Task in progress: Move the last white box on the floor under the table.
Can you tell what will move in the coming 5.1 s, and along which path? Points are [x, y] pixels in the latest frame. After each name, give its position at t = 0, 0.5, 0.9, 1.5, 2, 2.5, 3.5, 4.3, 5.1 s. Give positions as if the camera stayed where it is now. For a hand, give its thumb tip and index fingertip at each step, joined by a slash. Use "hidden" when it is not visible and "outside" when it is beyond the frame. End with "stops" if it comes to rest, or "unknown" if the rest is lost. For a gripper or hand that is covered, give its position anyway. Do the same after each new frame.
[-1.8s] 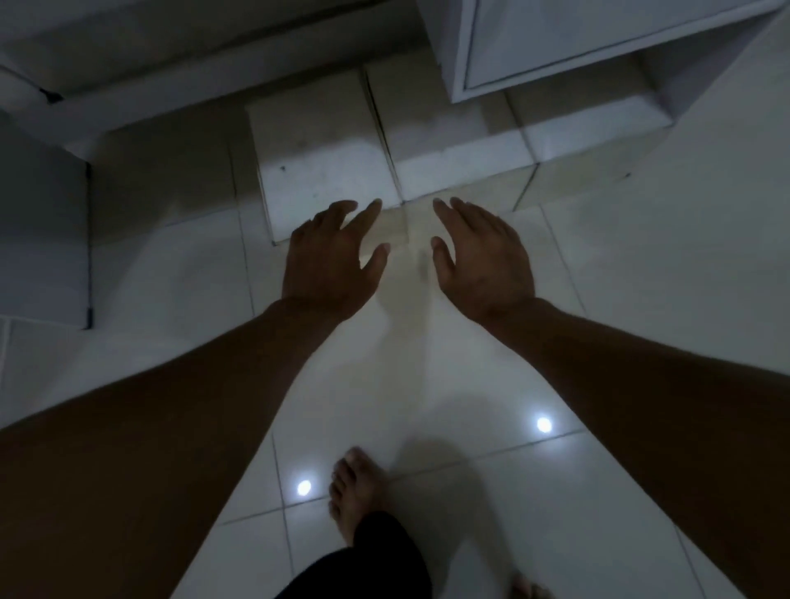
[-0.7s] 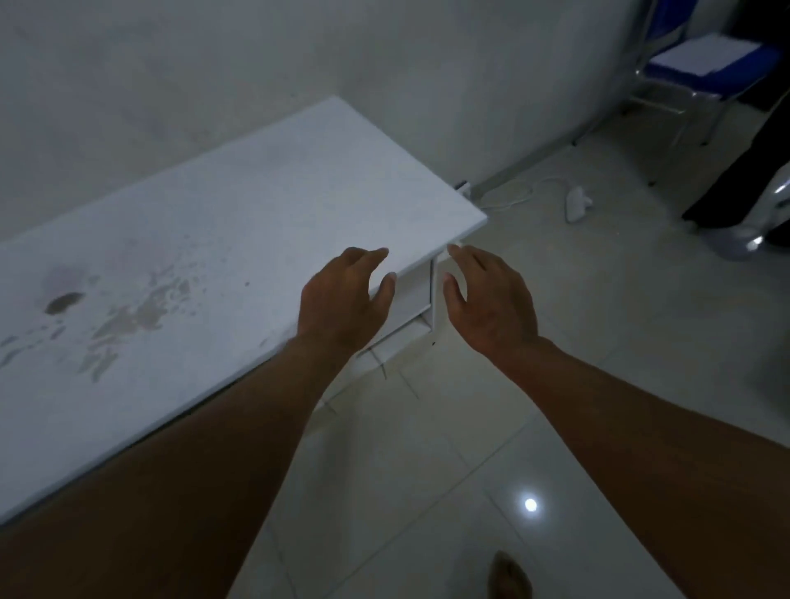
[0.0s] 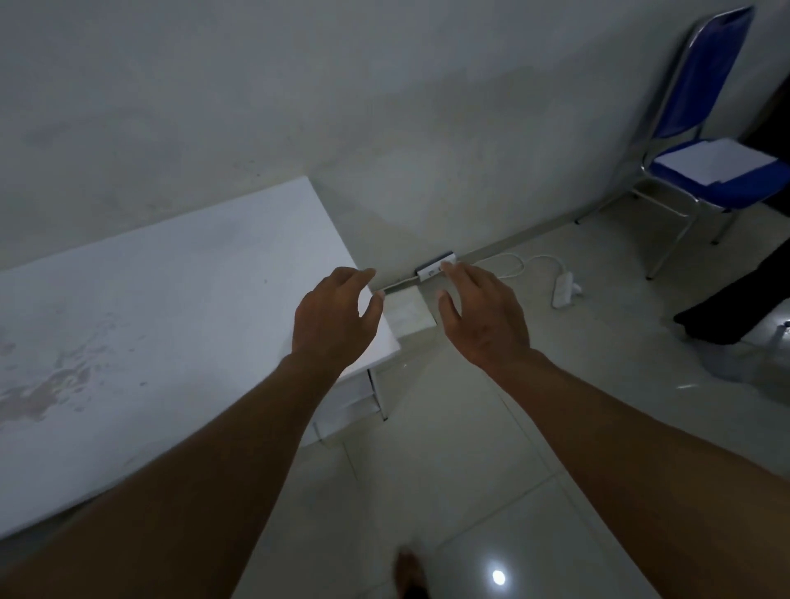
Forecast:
white cardboard box: [405, 314] [405, 314] [405, 314] [405, 314] [405, 314] [398, 318] [423, 316] [462, 265] [453, 184]
left hand: [378, 292]/[370, 271] [425, 225]/[413, 213] [442, 219]/[427, 215] [412, 269]/[401, 269] [390, 311]/[380, 307] [383, 321]/[362, 318] [410, 317]/[385, 314] [445, 264]/[410, 258] [425, 178]/[358, 179]
right hand: [447, 291]/[449, 267] [473, 228]/[472, 210] [477, 219]/[472, 207] [438, 269]/[437, 258] [417, 301]/[418, 289] [412, 308]/[417, 294] [439, 306]/[447, 292] [485, 256]/[497, 239] [483, 161]/[494, 132]

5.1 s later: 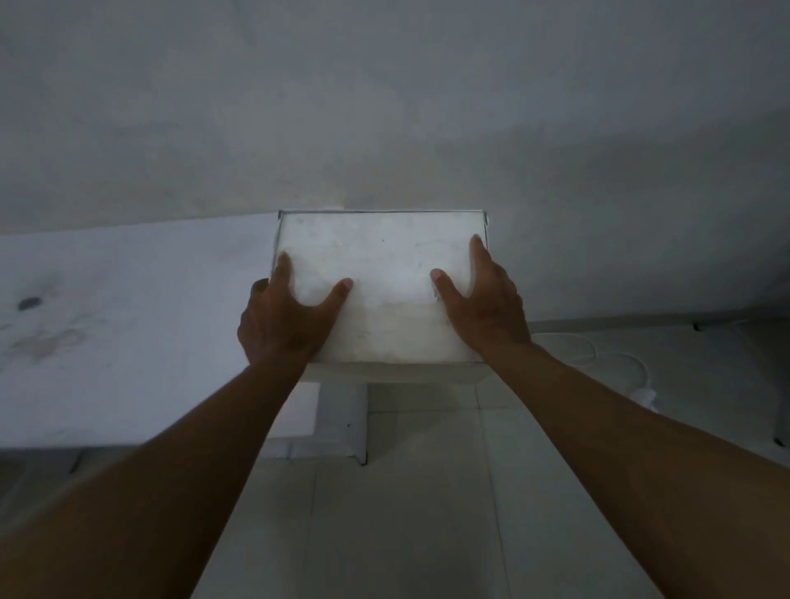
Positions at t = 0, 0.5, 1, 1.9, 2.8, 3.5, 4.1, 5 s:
white cardboard box: [383, 290] [47, 387] outside outside outside outside [86, 527] [95, 524]
left hand: [345, 276]/[281, 254] outside outside outside outside outside [71, 522]/[62, 497] [70, 563]/[93, 517]
right hand: [438, 269]/[480, 232] [126, 349]/[198, 295] outside outside outside [4, 530]/[48, 508] [104, 523]/[136, 509] [111, 509]/[135, 488]

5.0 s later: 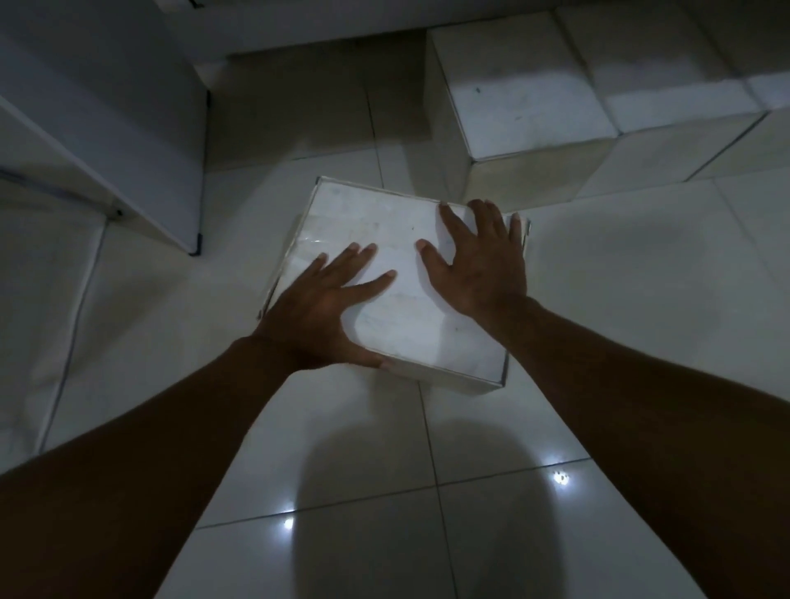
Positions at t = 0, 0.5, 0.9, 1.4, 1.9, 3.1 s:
white cardboard box: [395, 279] [405, 243] [405, 239] [403, 199] [395, 160] [385, 99]
left hand: [389, 356]/[385, 264] [363, 262]/[309, 229] [408, 271]/[347, 219] [390, 303]/[394, 234] [418, 247]/[378, 192] [402, 175]/[372, 126]
right hand: [425, 241]/[448, 204] [438, 242]/[486, 202] [445, 292]/[452, 240] [441, 288]/[439, 218] [442, 244]/[434, 189] [441, 176]/[479, 106]

